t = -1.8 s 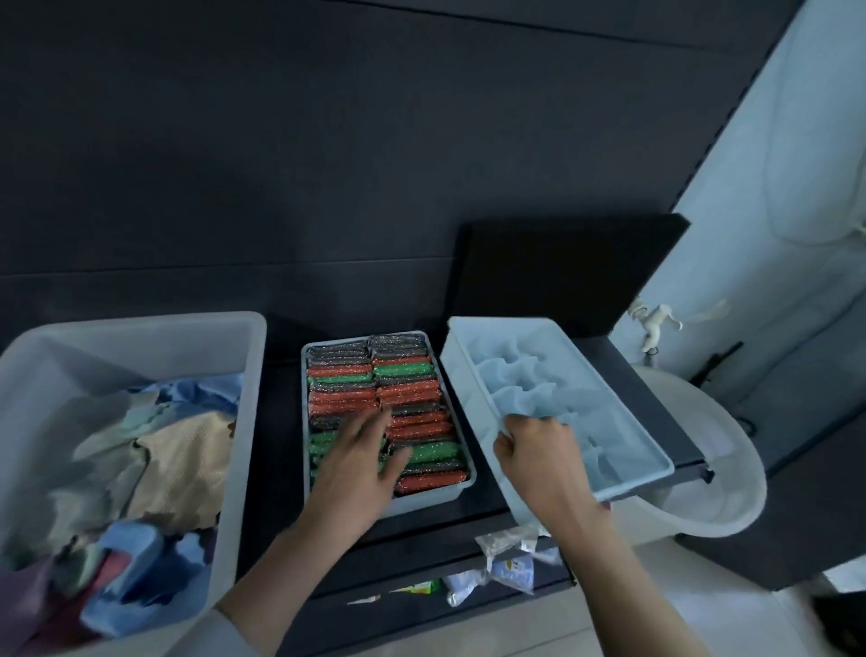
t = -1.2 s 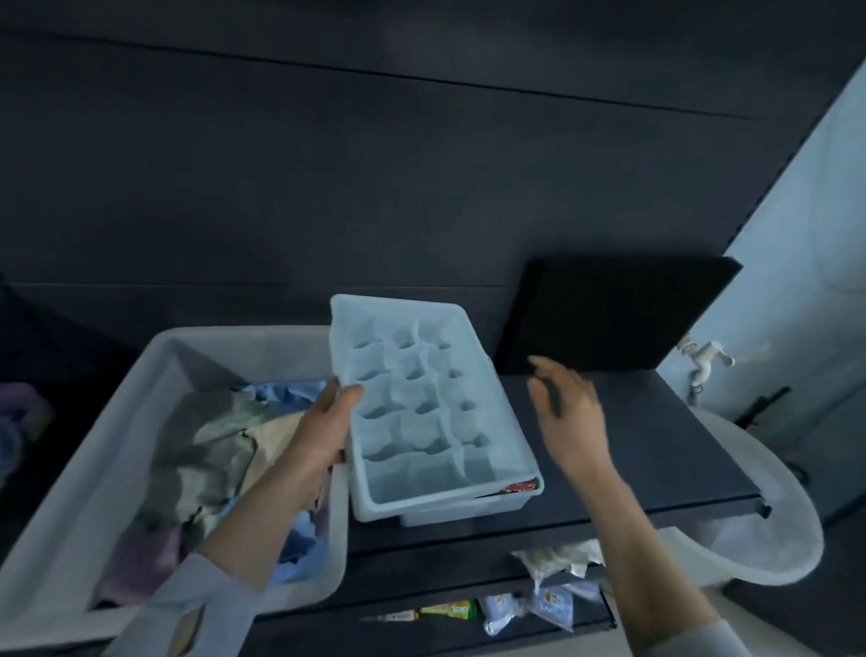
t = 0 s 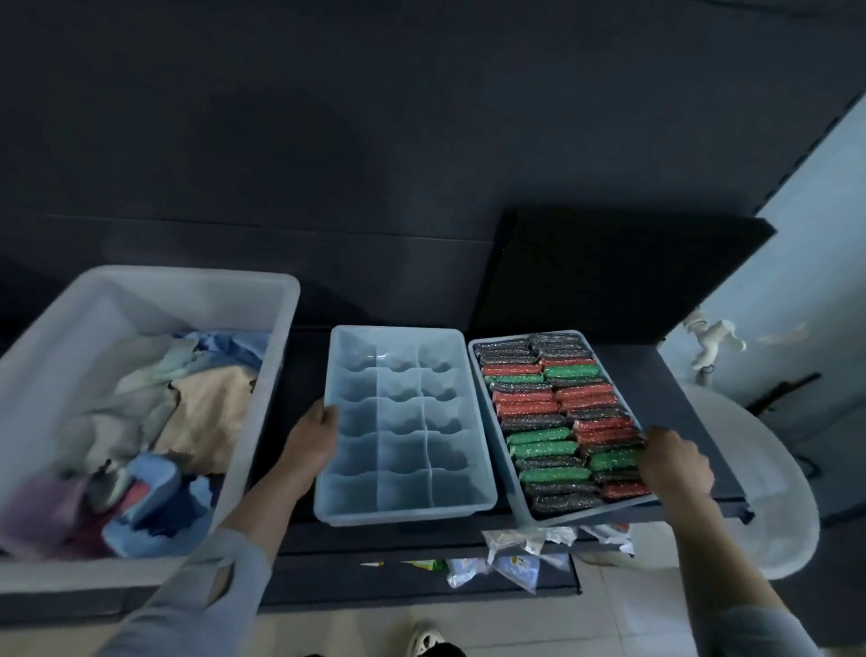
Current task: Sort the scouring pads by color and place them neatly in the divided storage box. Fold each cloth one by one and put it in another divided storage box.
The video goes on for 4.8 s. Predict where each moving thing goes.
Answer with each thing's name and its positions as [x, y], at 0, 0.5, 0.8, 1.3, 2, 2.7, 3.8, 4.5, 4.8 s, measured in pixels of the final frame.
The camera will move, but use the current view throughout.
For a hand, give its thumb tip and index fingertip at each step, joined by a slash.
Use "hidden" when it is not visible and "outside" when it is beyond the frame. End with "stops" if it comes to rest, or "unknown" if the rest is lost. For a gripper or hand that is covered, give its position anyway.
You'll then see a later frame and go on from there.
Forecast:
light blue divided storage box: [403, 423] [392, 423] [392, 419] [345, 429] stops
storage box of colored scouring pads: [560, 424] [534, 419] stops
large white plastic bin: [142, 427] [142, 427] [127, 423] [87, 410] stops
beige cloth: [210, 417] [210, 417] [210, 417] [225, 429] [116, 267] [128, 252] [174, 241] [204, 258] [136, 246]
left hand: [335, 404]/[338, 401] [266, 438]/[244, 396] [273, 425]/[250, 383] [242, 387]/[244, 366] [73, 232]/[105, 203] [145, 246]/[173, 217] [110, 162]/[105, 169] [155, 264]/[140, 261] [112, 197]/[109, 188]
right hand: [664, 454]/[650, 438] [408, 426]/[416, 397] [378, 456]/[377, 423] [334, 395]/[336, 362] [223, 215]/[215, 206] [157, 125]/[156, 127] [316, 184]/[319, 163] [261, 157]/[265, 162] [164, 158]/[160, 161]

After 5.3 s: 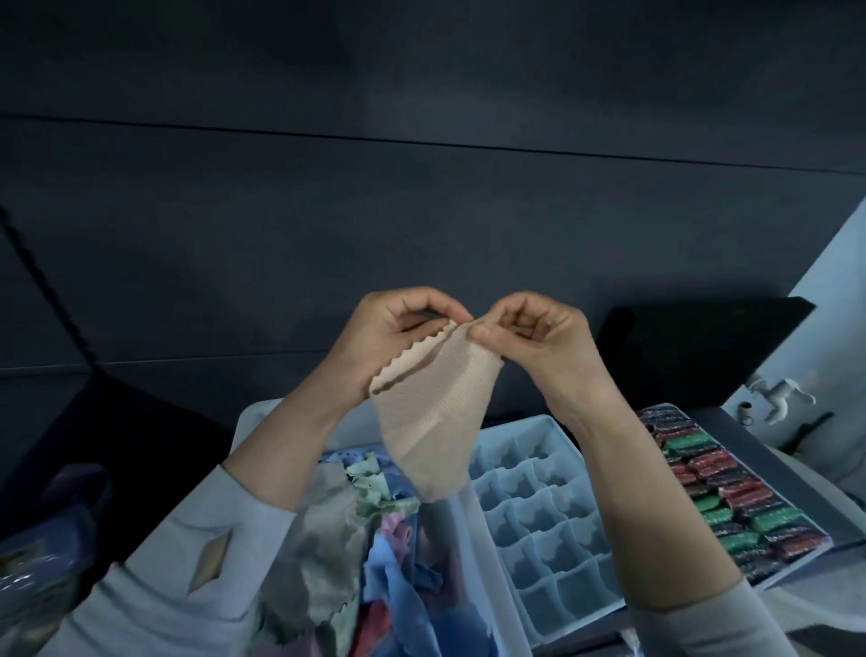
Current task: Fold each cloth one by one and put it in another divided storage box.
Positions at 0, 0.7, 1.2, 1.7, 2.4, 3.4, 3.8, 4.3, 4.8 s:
beige cloth: [436, 406] [487, 392] [453, 383] [488, 369] [498, 388] [500, 431] [513, 423] [494, 408] [498, 432]
left hand: [457, 328]/[468, 323] [444, 345]/[450, 327] [451, 304]/[469, 303] [489, 293]/[484, 312] [521, 327]/[526, 314] [509, 392]/[513, 395] [509, 425]/[510, 406] [504, 383]/[495, 363] [503, 370]/[498, 363]
right hand: [474, 335]/[482, 328] [510, 312]/[514, 316] [515, 341]/[522, 343] [518, 293]/[536, 314] [516, 385]/[507, 375] [535, 393]/[543, 385] [553, 402]/[562, 389] [519, 379]/[525, 379] [522, 374]/[522, 376]

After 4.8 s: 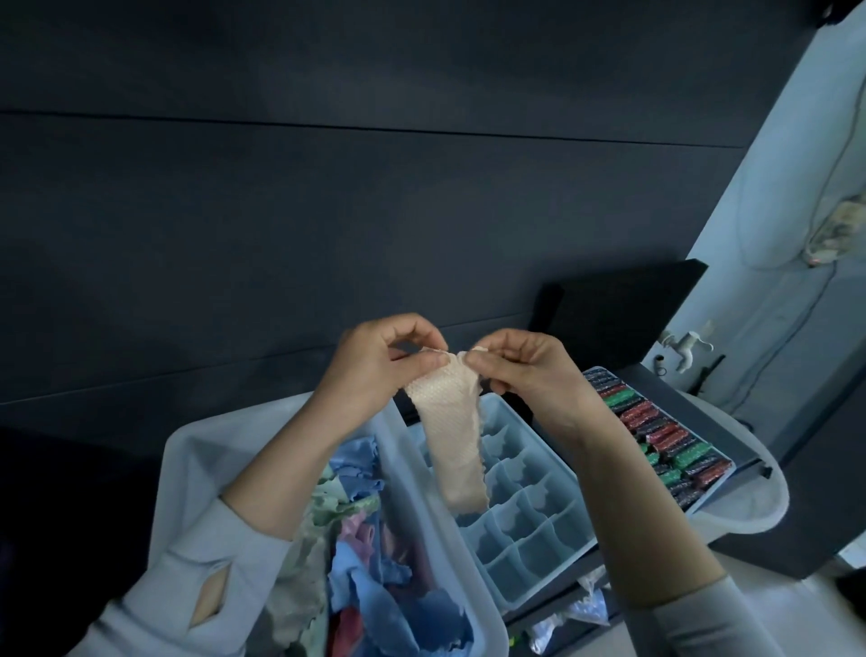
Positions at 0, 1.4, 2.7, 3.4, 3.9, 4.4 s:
beige cloth: [451, 420] [458, 399] [449, 369] [409, 363] [408, 369] [439, 376]
left hand: [449, 358]/[444, 352] [438, 344]/[429, 337] [437, 308]/[418, 312] [432, 283]/[409, 295] [422, 300]/[405, 294] [422, 317]/[406, 323]
right hand: [468, 360]/[469, 361] [496, 347]/[493, 334] [502, 303]/[507, 305] [471, 333]/[464, 333] [463, 325]/[467, 321] [491, 313]/[499, 316]

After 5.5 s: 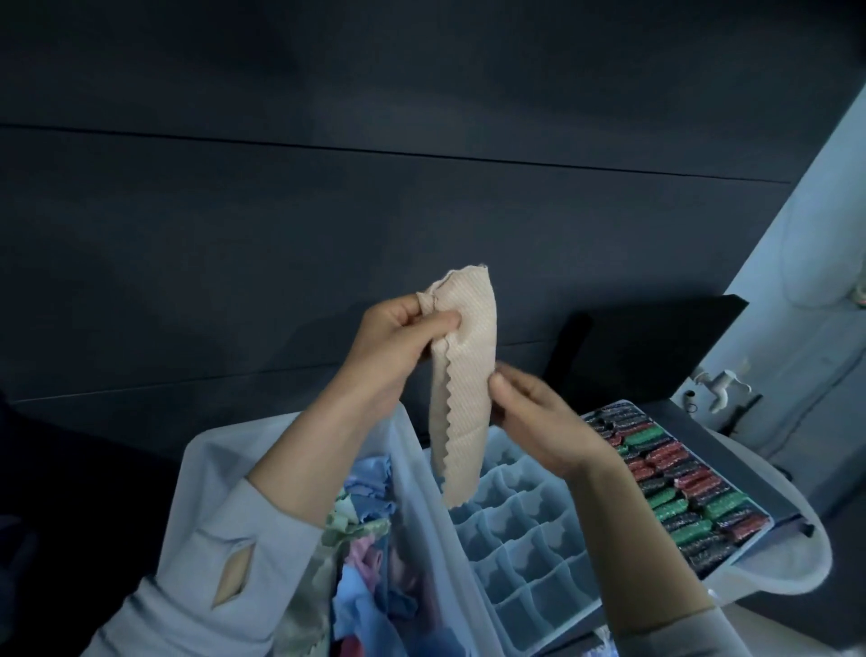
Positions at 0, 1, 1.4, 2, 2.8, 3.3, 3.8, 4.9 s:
beige cloth: [461, 379] [466, 418] [458, 411] [467, 463] [498, 472] [534, 454] [506, 436] [502, 457]
pale green cloth: [349, 522] [349, 522] [349, 522] [349, 522] [349, 522] [349, 522] [349, 522] [346, 490]
left hand: [456, 322]/[464, 315] [460, 407]/[459, 374] [417, 373]/[437, 400] [433, 424]/[456, 404] [473, 461]/[480, 445] [474, 495]/[485, 463] [438, 461]/[448, 427] [346, 446]/[355, 445]
right hand: [483, 375]/[461, 375] [504, 384]/[472, 375] [476, 407]/[478, 416] [481, 433]/[465, 430] [498, 471]/[477, 448] [525, 475]/[521, 464] [524, 472]/[514, 456] [355, 489]/[350, 468]

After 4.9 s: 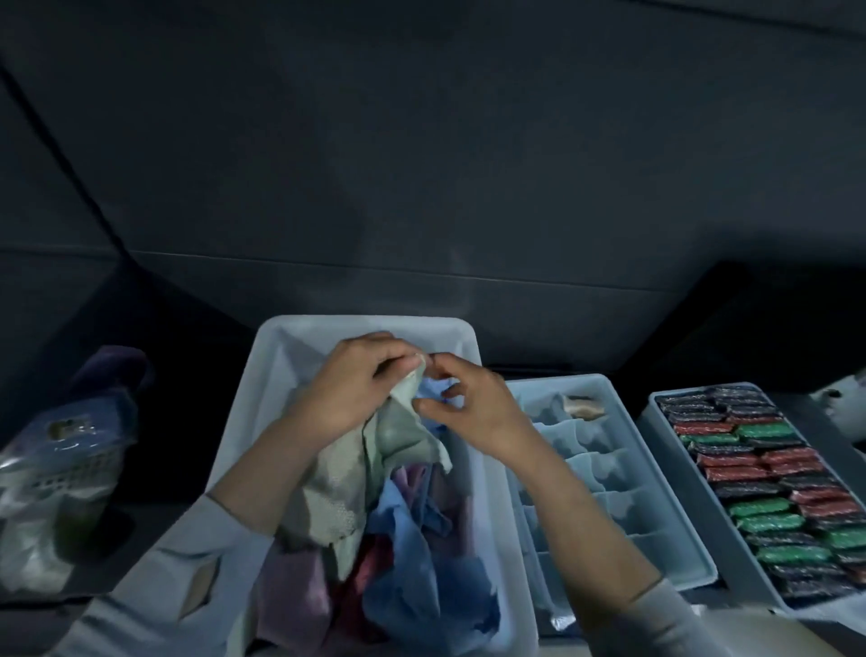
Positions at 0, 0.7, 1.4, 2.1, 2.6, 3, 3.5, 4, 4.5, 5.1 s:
pale green cloth: [399, 427] [409, 338] [480, 353] [506, 367] [477, 365] [513, 350] [517, 352] [510, 359] [537, 330] [520, 335]
left hand: [415, 360]/[424, 361] [433, 234]/[432, 240] [502, 250]/[485, 257] [417, 267]/[402, 280] [505, 245]/[494, 218] [514, 260]/[456, 243] [527, 278]/[533, 284] [498, 267]/[512, 263] [560, 266]/[542, 292] [510, 229]/[513, 257]
right hand: [417, 405]/[415, 383] [448, 314]/[464, 324] [514, 294]/[524, 232] [621, 256]/[662, 262] [528, 279]/[552, 265] [551, 271]/[579, 240] [593, 310]/[598, 267] [612, 288]/[619, 288] [567, 246]/[562, 257] [536, 338]/[528, 346]

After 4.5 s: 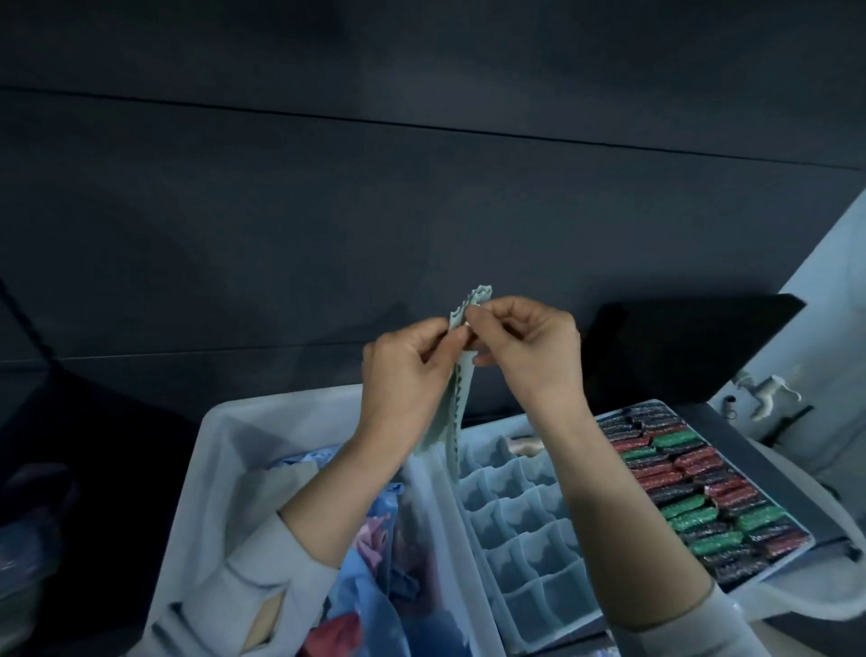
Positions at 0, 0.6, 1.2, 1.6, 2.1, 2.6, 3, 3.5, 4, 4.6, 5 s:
pale green cloth: [457, 379] [448, 385] [465, 423] [457, 397] [435, 408] [460, 418] [452, 426] [457, 439] [493, 469] [518, 450] [463, 462]
left hand: [468, 326]/[459, 348] [426, 301]/[434, 323] [428, 384]/[460, 378] [417, 361]/[461, 356] [432, 350]/[461, 383] [459, 379]/[472, 378] [424, 400]/[444, 383] [449, 419]/[454, 406] [483, 458]/[486, 440] [524, 527]/[498, 489] [525, 550]/[498, 503]
right hand: [471, 310]/[469, 319] [461, 386]/[458, 394] [496, 382]/[479, 389] [470, 383]/[456, 376] [460, 423]/[437, 409] [468, 376]/[450, 380] [475, 408]/[468, 398] [485, 408]/[471, 387] [522, 468]/[494, 447] [527, 456]/[527, 444] [473, 459]/[462, 450]

